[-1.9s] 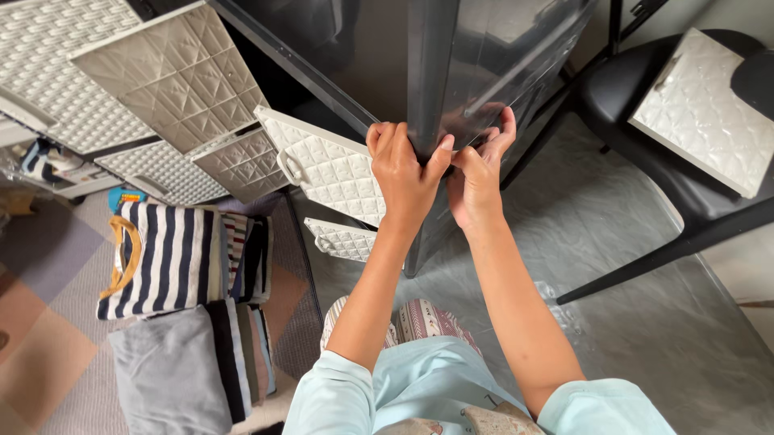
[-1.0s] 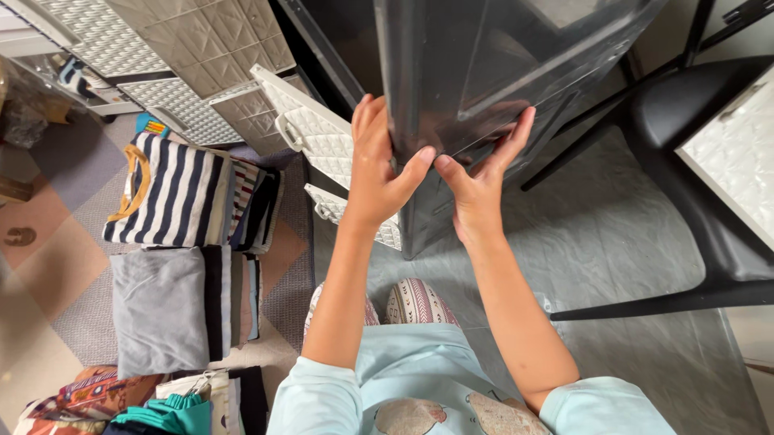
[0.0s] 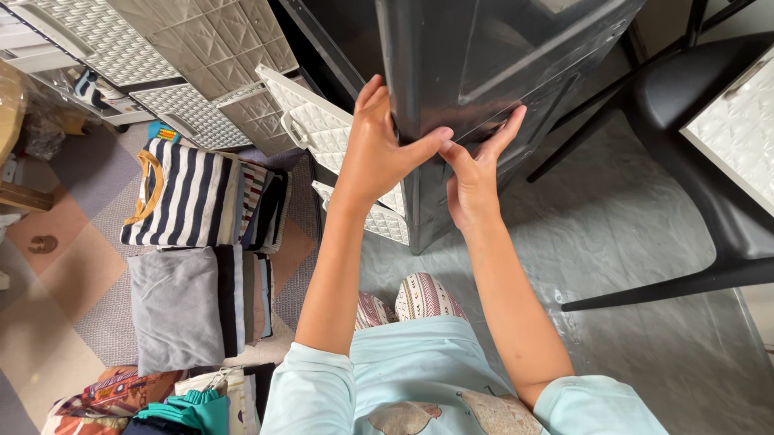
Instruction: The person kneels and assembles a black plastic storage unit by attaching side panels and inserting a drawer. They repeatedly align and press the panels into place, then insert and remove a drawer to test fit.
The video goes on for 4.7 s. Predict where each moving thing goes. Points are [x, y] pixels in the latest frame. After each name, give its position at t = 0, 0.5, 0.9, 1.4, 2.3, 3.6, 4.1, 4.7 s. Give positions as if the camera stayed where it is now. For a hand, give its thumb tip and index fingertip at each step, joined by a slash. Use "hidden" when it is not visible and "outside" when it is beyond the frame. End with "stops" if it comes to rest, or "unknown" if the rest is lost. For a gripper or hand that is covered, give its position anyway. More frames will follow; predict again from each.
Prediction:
black plastic storage unit: [441, 85] [435, 84] [431, 89] [437, 82] [428, 76] [440, 85] [415, 93] [396, 107]
left hand: [443, 136]/[430, 110] [444, 123]/[429, 105] [442, 128]/[426, 103] [445, 117]/[422, 103] [433, 116]/[410, 100] [409, 146]/[375, 99] [341, 165]/[306, 115] [354, 161]/[298, 130]
right hand: [446, 146]/[519, 108] [439, 156]/[516, 106] [445, 153]/[517, 107] [447, 148]/[516, 104] [432, 140]/[537, 81] [574, 65]/[617, 31] [544, 90]/[570, 48] [519, 115]/[536, 79]

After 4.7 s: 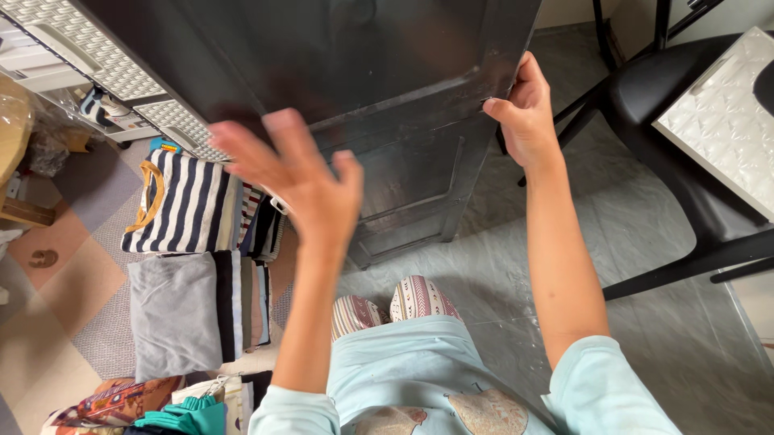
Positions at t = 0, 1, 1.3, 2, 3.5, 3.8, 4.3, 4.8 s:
black plastic storage unit: [375, 103] [364, 86] [353, 79] [389, 82] [377, 87] [380, 76] [379, 81] [382, 111]
left hand: [336, 153]/[278, 119] [463, 106]/[440, 55] [420, 105]/[385, 55] [345, 127]/[318, 110] [372, 122]/[352, 112] [374, 119]/[355, 114] [374, 155]/[355, 108] [389, 145]/[349, 92]
right hand: [489, 104]/[503, 70] [482, 105]/[493, 65] [480, 103]/[492, 64] [516, 74]/[564, 41] [376, 150]/[459, 116] [381, 145]/[464, 113] [380, 130]/[465, 70] [322, 95]/[339, 73]

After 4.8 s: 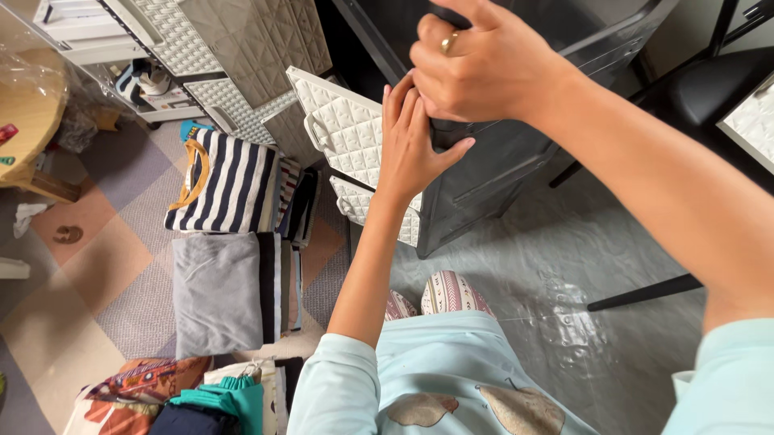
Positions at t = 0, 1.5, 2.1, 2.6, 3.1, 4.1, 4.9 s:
black plastic storage unit: [478, 109] [484, 82] [479, 81] [485, 76] [486, 78] [492, 92] [473, 77]
left hand: [469, 142]/[439, 86] [437, 158]/[420, 82] [459, 152]/[436, 83] [474, 149]/[449, 85] [476, 152]/[452, 89] [462, 117]/[437, 90] [463, 92]/[436, 79]
right hand: [424, 89]/[450, 67] [428, 90]/[450, 84] [427, 74]/[454, 63] [444, 62]/[471, 62] [450, 66]/[477, 67] [418, 88]/[432, 80] [464, 134]/[472, 130]

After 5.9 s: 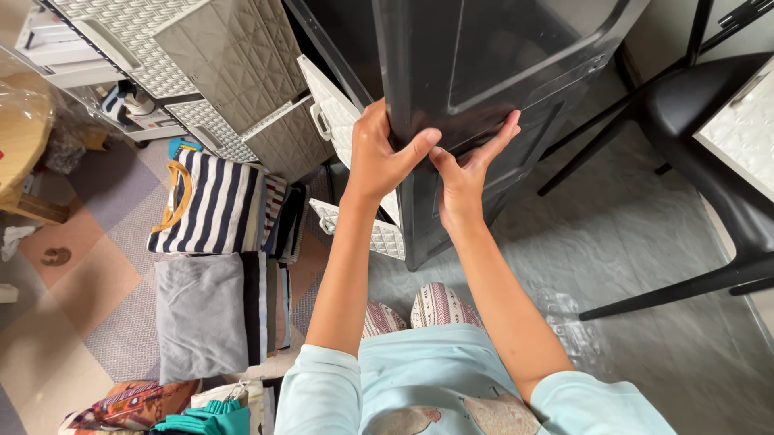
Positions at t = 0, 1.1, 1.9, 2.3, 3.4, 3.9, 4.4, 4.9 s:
black plastic storage unit: [447, 97] [442, 73] [453, 85] [449, 85] [454, 86] [447, 95] [453, 92] [454, 89]
left hand: [433, 130]/[417, 111] [459, 130]/[432, 126] [450, 171]/[417, 98] [459, 165]/[424, 96] [464, 162]/[430, 93] [450, 174]/[419, 97] [454, 151]/[440, 115] [446, 125]/[425, 107]
right hand: [435, 150]/[516, 114] [443, 171]/[526, 120] [412, 99]/[417, 75] [424, 77]/[447, 67] [435, 69]/[459, 59] [416, 85]/[443, 81] [485, 98]/[532, 47] [467, 140]/[535, 96]

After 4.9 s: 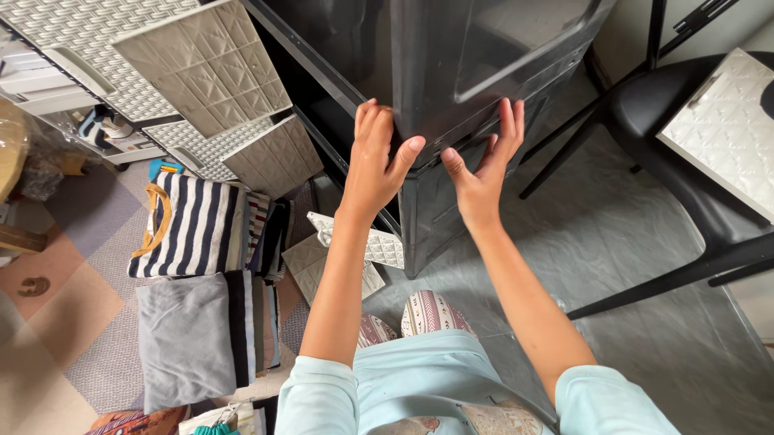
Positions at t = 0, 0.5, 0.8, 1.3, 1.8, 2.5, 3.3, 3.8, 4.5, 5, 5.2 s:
black plastic storage unit: [429, 103] [421, 100] [418, 95] [418, 100] [418, 99] [421, 94] [421, 74] [417, 77] [433, 67] [431, 78] [427, 86]
left hand: [424, 138]/[403, 122] [422, 133]/[403, 121] [422, 135]/[403, 123] [430, 131]/[411, 128] [436, 123]/[407, 108] [428, 109]/[395, 77] [441, 109]/[404, 112] [430, 96]/[395, 106] [421, 97]/[392, 96] [435, 123]/[405, 120] [420, 148]/[377, 116]
right hand: [446, 151]/[507, 106] [452, 149]/[445, 152] [443, 144]/[447, 151] [441, 144]/[450, 154] [445, 143]/[454, 150] [432, 134]/[444, 138] [434, 147]/[446, 145] [431, 150]/[441, 147] [465, 158]/[452, 149] [514, 156]/[525, 130] [468, 177]/[504, 136]

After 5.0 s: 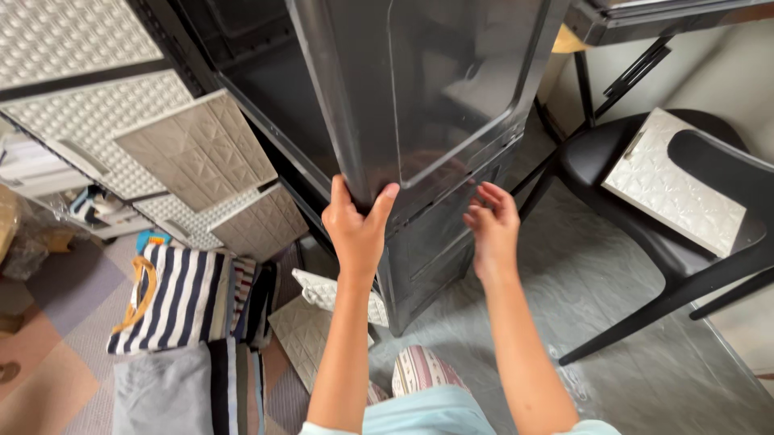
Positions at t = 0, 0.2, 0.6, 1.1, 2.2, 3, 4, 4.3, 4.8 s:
black plastic storage unit: [387, 145] [388, 150] [380, 163] [393, 163] [387, 161] [380, 160] [380, 159] [377, 166] [379, 149]
left hand: [393, 183]/[368, 181] [380, 205]/[342, 179] [373, 224]/[352, 196] [388, 218]/[375, 181] [359, 164]/[335, 148] [356, 170]/[340, 157] [350, 172]/[346, 161] [350, 173]/[346, 163] [346, 185]/[342, 172]
right hand: [476, 206]/[485, 183] [435, 227]/[465, 189] [401, 251]/[452, 190] [404, 252]/[461, 186] [354, 163]/[367, 150] [351, 157]/[365, 145] [346, 148]/[363, 141] [352, 166]/[374, 170] [345, 172]/[358, 164]

